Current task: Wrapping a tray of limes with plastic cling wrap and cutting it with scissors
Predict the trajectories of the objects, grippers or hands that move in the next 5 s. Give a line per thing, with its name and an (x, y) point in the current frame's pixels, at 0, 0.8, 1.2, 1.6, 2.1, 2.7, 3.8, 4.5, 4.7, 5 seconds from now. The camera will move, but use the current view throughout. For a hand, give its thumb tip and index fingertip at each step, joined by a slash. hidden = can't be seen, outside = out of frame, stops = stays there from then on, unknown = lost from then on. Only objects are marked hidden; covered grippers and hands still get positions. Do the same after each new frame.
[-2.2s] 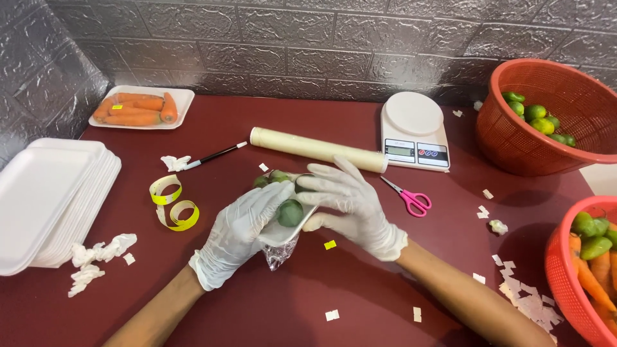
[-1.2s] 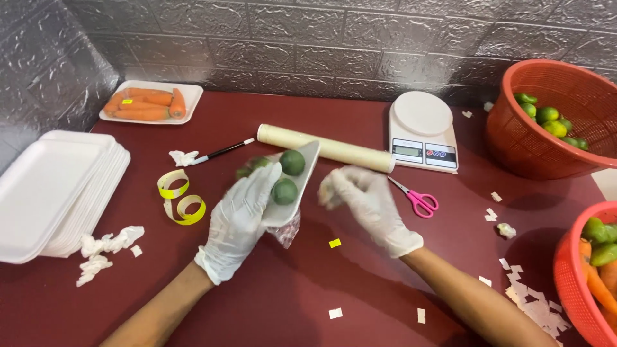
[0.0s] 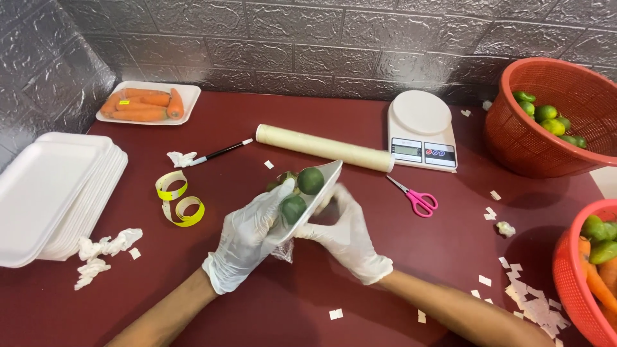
white foam tray of limes in cling wrap: (297, 202) (297, 212) (287, 200) (263, 194) (261, 197) (270, 207) (282, 193) (280, 195) (280, 192) (275, 196)
left hand: (297, 216)/(290, 183) (295, 233)/(301, 198) (277, 221)/(285, 177) (266, 204)/(281, 172) (266, 207)/(279, 175) (261, 216)/(298, 184) (296, 209)/(289, 183) (296, 205)/(294, 183) (293, 200)/(291, 177) (291, 203)/(287, 177)
right hand: (288, 233)/(317, 209) (305, 244)/(291, 225) (303, 225)/(298, 173) (310, 204)/(289, 221) (292, 228)/(296, 213) (302, 222)/(306, 205) (313, 208)/(349, 175) (313, 206)/(313, 217) (312, 205)/(313, 212) (308, 207)/(313, 214)

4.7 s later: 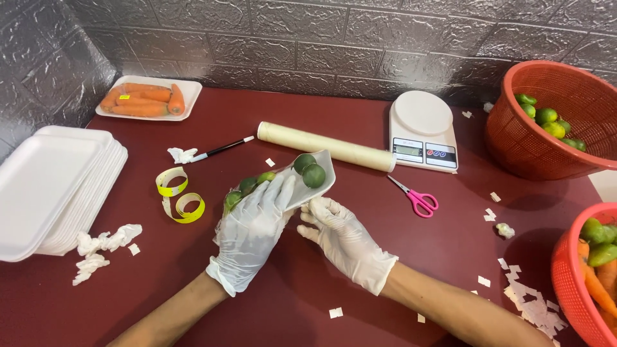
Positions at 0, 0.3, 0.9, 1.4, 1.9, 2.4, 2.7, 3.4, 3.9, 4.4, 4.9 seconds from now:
white foam tray of limes in cling wrap: (280, 192) (274, 195) (275, 198) (276, 197) (272, 200) (269, 203) (270, 203) (288, 190) (301, 197) (310, 205) (309, 206)
left hand: (293, 200)/(291, 176) (291, 203)/(287, 177) (292, 209)/(286, 179) (293, 209)/(293, 185) (292, 207)/(293, 184) (300, 214)/(297, 190) (294, 211)/(297, 189) (283, 208)/(290, 205) (319, 230)/(316, 222) (313, 225)/(311, 201) (303, 220)/(302, 188)
right hand: (312, 205)/(312, 212) (308, 207)/(312, 214) (313, 214)/(312, 214) (314, 209)/(309, 214) (303, 211)/(314, 189) (303, 213)/(314, 205) (311, 212)/(315, 202) (337, 190)/(353, 187) (332, 218)/(320, 213) (342, 210)/(336, 216) (335, 212)/(332, 212)

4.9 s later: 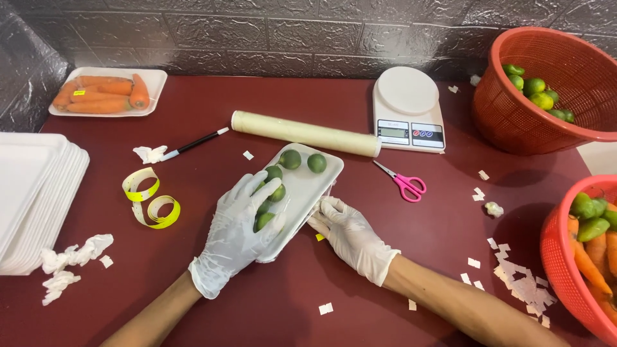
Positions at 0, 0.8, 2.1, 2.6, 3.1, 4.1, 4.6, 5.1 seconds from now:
white foam tray of limes in cling wrap: (290, 200) (290, 201) (285, 197) (279, 200) (278, 200) (266, 205) (261, 201) (258, 198)
left hand: (285, 215)/(282, 181) (283, 219)/(282, 180) (301, 237)/(295, 201) (291, 224)/(289, 204) (270, 218)/(284, 209) (291, 209)/(296, 193) (289, 210)/(294, 196) (288, 201)/(288, 197)
right hand: (319, 204)/(316, 204) (323, 205)/(321, 207) (323, 205)/(317, 200) (316, 214)/(310, 214) (310, 220)/(304, 214) (296, 206)/(303, 197) (299, 202)/(306, 199) (299, 195)/(297, 190)

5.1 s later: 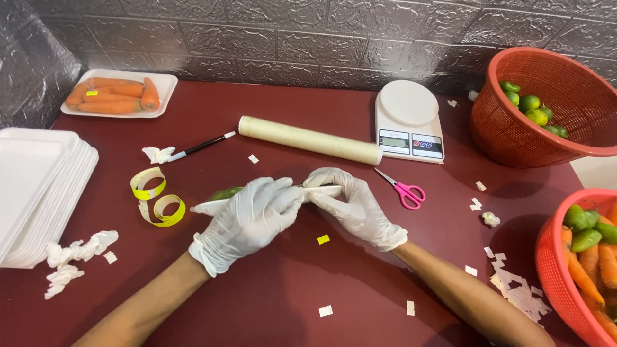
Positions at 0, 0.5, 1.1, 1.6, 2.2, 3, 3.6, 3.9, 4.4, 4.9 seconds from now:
white foam tray of limes in cling wrap: (267, 199) (269, 197) (278, 197) (263, 198) (263, 196) (270, 196) (283, 193) stops
left hand: (297, 201)/(297, 198) (296, 208)/(293, 201) (276, 199)/(276, 168) (251, 184)/(259, 175) (263, 192)/(257, 171) (283, 194)/(276, 172) (302, 185)/(296, 163) (314, 181)/(309, 158) (316, 184)/(312, 161) (301, 188)/(296, 178)
right hand: (306, 197)/(305, 192) (303, 196)/(303, 194) (316, 196)/(318, 186) (294, 198)/(293, 178) (288, 191)/(292, 174) (296, 177)/(295, 173) (309, 184)/(305, 172) (310, 189)/(308, 174) (312, 194)/(316, 183) (300, 191)/(303, 178)

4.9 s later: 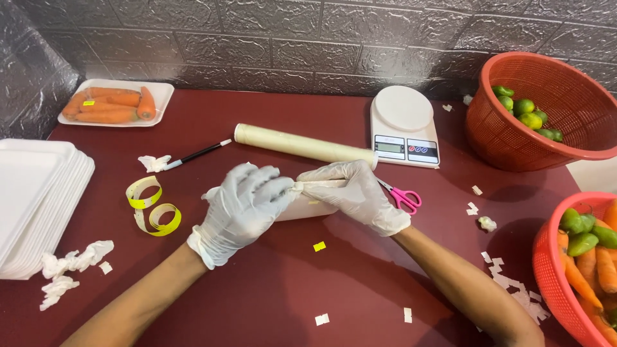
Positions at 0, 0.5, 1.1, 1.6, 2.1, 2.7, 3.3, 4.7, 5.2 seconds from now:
left hand: (295, 194)/(289, 185) (296, 199)/(287, 180) (285, 207)/(292, 191) (266, 195)/(260, 160) (248, 192)/(252, 175) (234, 183)/(235, 183) (249, 170)/(238, 176) (252, 193)/(258, 177) (252, 191)/(259, 175)
right hand: (294, 197)/(297, 185) (296, 190)/(297, 176) (342, 160)/(311, 166) (317, 223)/(309, 187) (269, 205)/(269, 177) (271, 195)/(267, 176) (270, 196)/(263, 170) (274, 196)/(272, 181) (277, 194)/(274, 185)

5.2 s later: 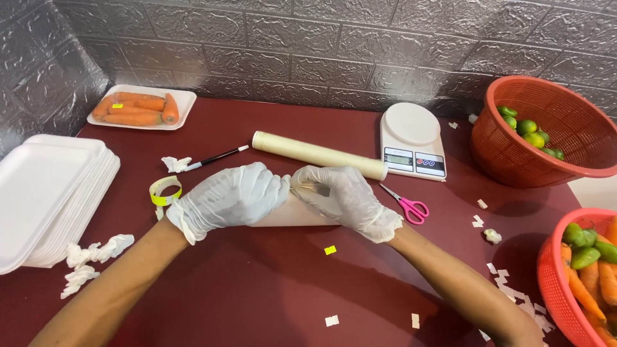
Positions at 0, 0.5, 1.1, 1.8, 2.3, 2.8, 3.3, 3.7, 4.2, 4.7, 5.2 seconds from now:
white foam tray of limes in cling wrap: (293, 206) (294, 207) (293, 206) (288, 207) (290, 208) (289, 210) (292, 210) (293, 209) (291, 208) (298, 203) (348, 194)
left hand: (274, 191)/(281, 177) (268, 195)/(275, 179) (270, 210)/(271, 187) (241, 193)/(247, 177) (244, 195)/(254, 181) (248, 206)/(250, 165) (231, 201)/(240, 189) (224, 206)/(239, 198) (225, 214)/(244, 203) (248, 218)/(252, 199) (321, 177)/(322, 159)
right hand: (297, 195)/(294, 187) (296, 200)/(297, 195) (294, 198)/(291, 174) (277, 198)/(274, 185) (264, 201)/(260, 190) (263, 206)/(258, 196) (262, 205)/(257, 193) (259, 204)/(258, 193) (259, 199)/(260, 190) (274, 190)/(272, 177) (346, 181)/(341, 166)

